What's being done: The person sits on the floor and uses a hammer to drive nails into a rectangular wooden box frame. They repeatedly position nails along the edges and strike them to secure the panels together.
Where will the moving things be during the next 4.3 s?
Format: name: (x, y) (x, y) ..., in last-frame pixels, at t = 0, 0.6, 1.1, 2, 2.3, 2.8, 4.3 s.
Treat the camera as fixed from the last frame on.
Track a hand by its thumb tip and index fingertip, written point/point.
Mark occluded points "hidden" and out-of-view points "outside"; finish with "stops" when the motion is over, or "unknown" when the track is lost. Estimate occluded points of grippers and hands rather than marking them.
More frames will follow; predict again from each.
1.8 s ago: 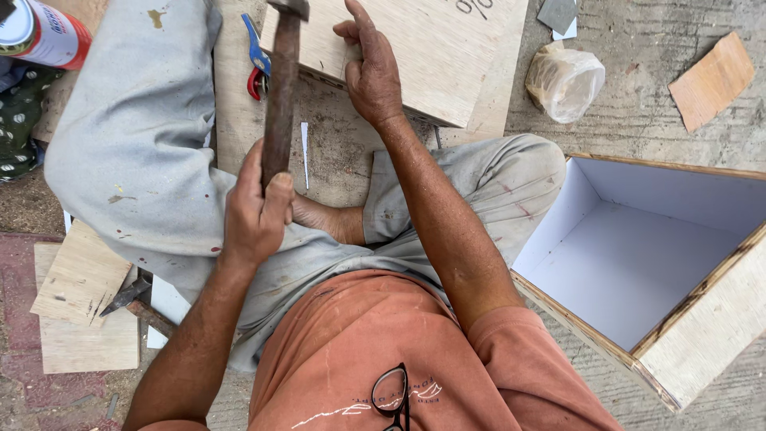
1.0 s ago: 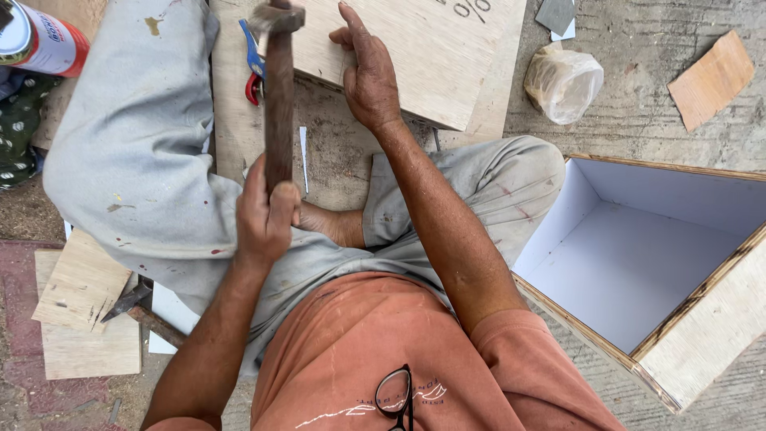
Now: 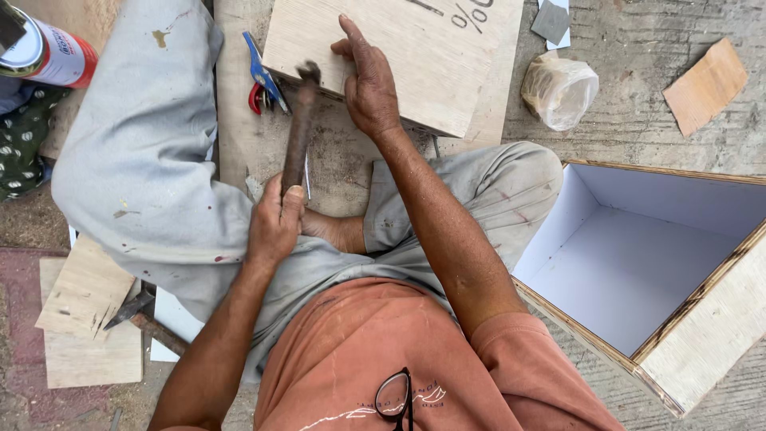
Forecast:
wooden-handled hammer: (298, 141) (296, 133) (315, 185) (311, 174) (311, 174) (310, 173) (348, 142)
left hand: (296, 196)/(290, 177) (292, 188)/(287, 177) (321, 231)/(318, 228) (324, 218)/(317, 215) (325, 218)/(316, 215) (323, 224)/(315, 214) (331, 224)/(318, 181)
right hand: (361, 70)/(343, 19) (366, 92)/(360, 45) (379, 187)/(385, 187) (371, 132)/(365, 134) (370, 88)/(367, 88) (368, 93)/(367, 91) (400, 106)/(394, 56)

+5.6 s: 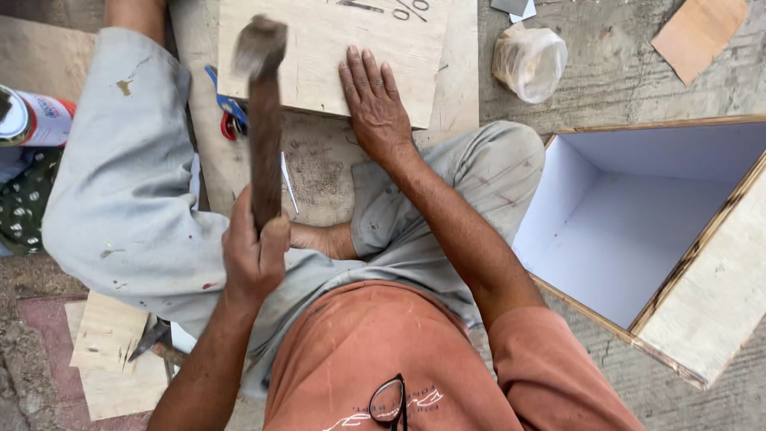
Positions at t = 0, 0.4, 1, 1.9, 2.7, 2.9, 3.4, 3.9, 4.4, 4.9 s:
wooden-handled hammer: (264, 132) (245, 150) (301, 163) (282, 182) (300, 195) (300, 191) (299, 185) stops
left hand: (279, 226)/(265, 194) (272, 228)/(269, 203) (292, 214)/(290, 202) (282, 230)/(283, 230) (309, 228)/(316, 234) (309, 228)/(316, 234) (309, 220)/(310, 227) (316, 213)/(317, 220) stops
right hand: (367, 102)/(344, 63) (366, 104)/(345, 66) (366, 104)/(344, 64) (450, 67)/(451, 57) (373, 104)/(363, 102) (376, 96)/(366, 96) (508, 75)/(509, 74) (494, 68)/(499, 58) (501, 86)/(498, 73) (518, 81)/(515, 74)

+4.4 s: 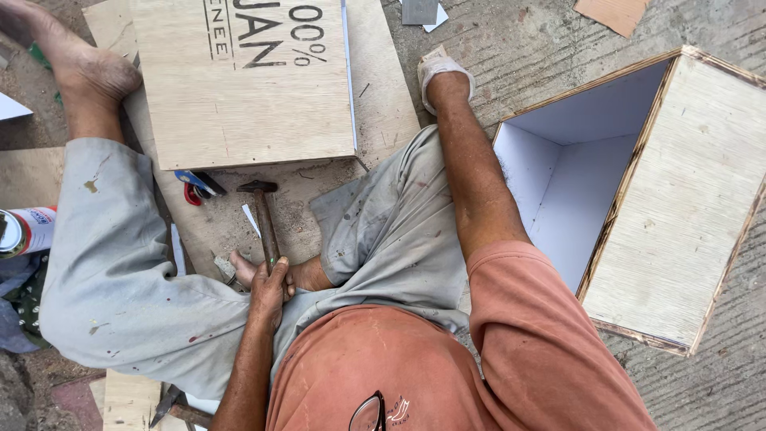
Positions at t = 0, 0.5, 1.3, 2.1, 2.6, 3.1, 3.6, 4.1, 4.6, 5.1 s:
wooden-handled hammer: (266, 227) (268, 227) (271, 223) (272, 224) (271, 224) (272, 223) (270, 223) (270, 223) (269, 224) (283, 205)
left hand: (283, 257)/(287, 264) (287, 255)/(291, 262) (292, 253)/(296, 257) (293, 253)/(296, 256) (294, 253)/(296, 256) (294, 254)/(296, 256) (294, 254)/(296, 258) (294, 254)/(295, 258) (293, 258)/(293, 261) (290, 260)/(283, 241)
right hand: (435, 89)/(430, 77) (448, 80)/(444, 74) (314, 141)/(310, 136) (310, 142)/(306, 127) (346, 126)/(345, 127) (327, 115)/(322, 113) (308, 143)/(303, 142) (308, 144)/(305, 143) (306, 143)/(304, 141) (313, 147)/(299, 117)

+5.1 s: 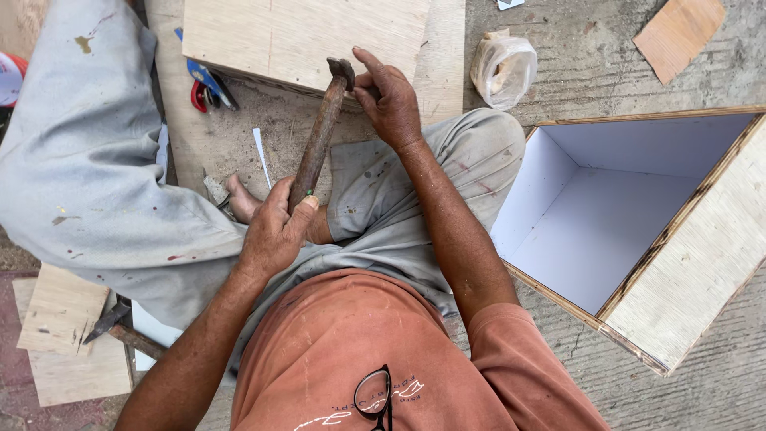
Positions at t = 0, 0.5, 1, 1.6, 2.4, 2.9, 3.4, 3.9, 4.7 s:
wooden-handled hammer: (317, 141) (321, 128) (320, 123) (293, 127) (274, 120) (239, 192) (304, 143) (293, 189) (287, 181)
plywood box with black printed lettering: (311, 24) (311, 24) (311, 24) (311, 24) (311, 24) (311, 24) (311, 24) (311, 24) outside
left hand: (312, 203)/(303, 181) (308, 202)/(296, 171) (300, 202)/(289, 172) (287, 222)/(283, 187) (274, 212)/(264, 180) (279, 214)/(271, 190) (293, 197)/(282, 178) (278, 220)/(274, 217) (260, 195)/(246, 175)
right hand: (356, 90)/(358, 51) (352, 93)/(368, 47) (373, 91)/(390, 70) (375, 92)/(390, 73) (374, 90)/(389, 74) (374, 90)/(390, 75) (372, 90)/(389, 74) (381, 70)/(374, 61) (346, 61)/(343, 59)

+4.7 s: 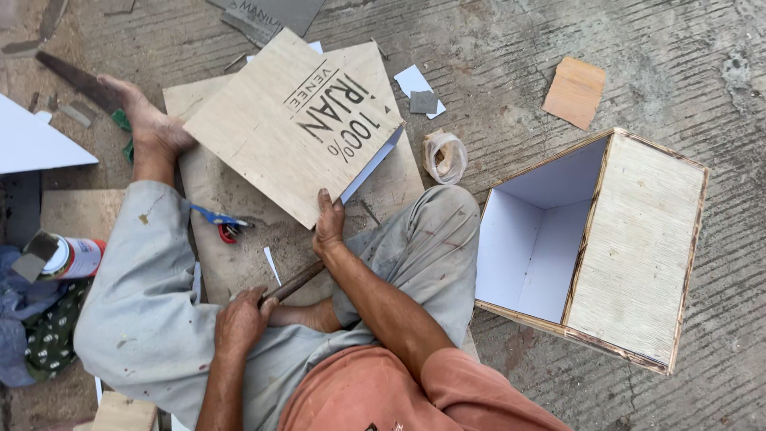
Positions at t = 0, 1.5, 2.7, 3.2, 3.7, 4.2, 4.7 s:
wooden-handled hammer: (293, 284) (268, 282) stops
plywood box with black printed lettering: (296, 127) (291, 137) (290, 146) (296, 140) (308, 140) (318, 151) (323, 147)
left hand: (274, 301)/(262, 288) (231, 212)/(205, 201) (337, 209)/(338, 208) (328, 223)/(330, 229) (304, 208)/(308, 205) (281, 245)/(254, 218) (289, 234)/(278, 226)
right hand: (321, 183)/(321, 182) (373, 203)/(381, 177) (354, 194)/(378, 164) (374, 88)/(398, 71) (400, 117)/(408, 104) (399, 161)/(416, 138) (388, 151)/(402, 135)

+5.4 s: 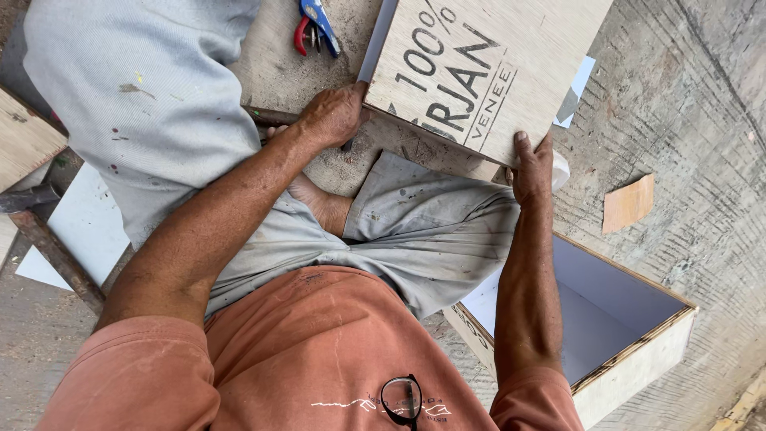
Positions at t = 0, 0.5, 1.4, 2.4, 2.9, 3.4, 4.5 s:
wooden-handled hammer: (278, 119) (278, 119) (278, 119) (278, 119) (253, 121) (276, 105) (267, 150)
plywood box with black printed lettering: (482, 53) (483, 47) (456, 112) (475, 74) (489, 94) stops
left hand: (375, 112)/(362, 93) (377, 110)/(364, 93) (374, 117)/(361, 94) (365, 106)/(362, 92) (325, 151)/(330, 118) (336, 142)/(347, 138) (327, 183)/(338, 178)
right hand: (518, 134)/(541, 122) (524, 132)/(543, 119) (523, 139)/(534, 129) (527, 134)/(538, 122) (566, 177)/(567, 174) (529, 164)/(528, 149) (531, 151)/(524, 143)

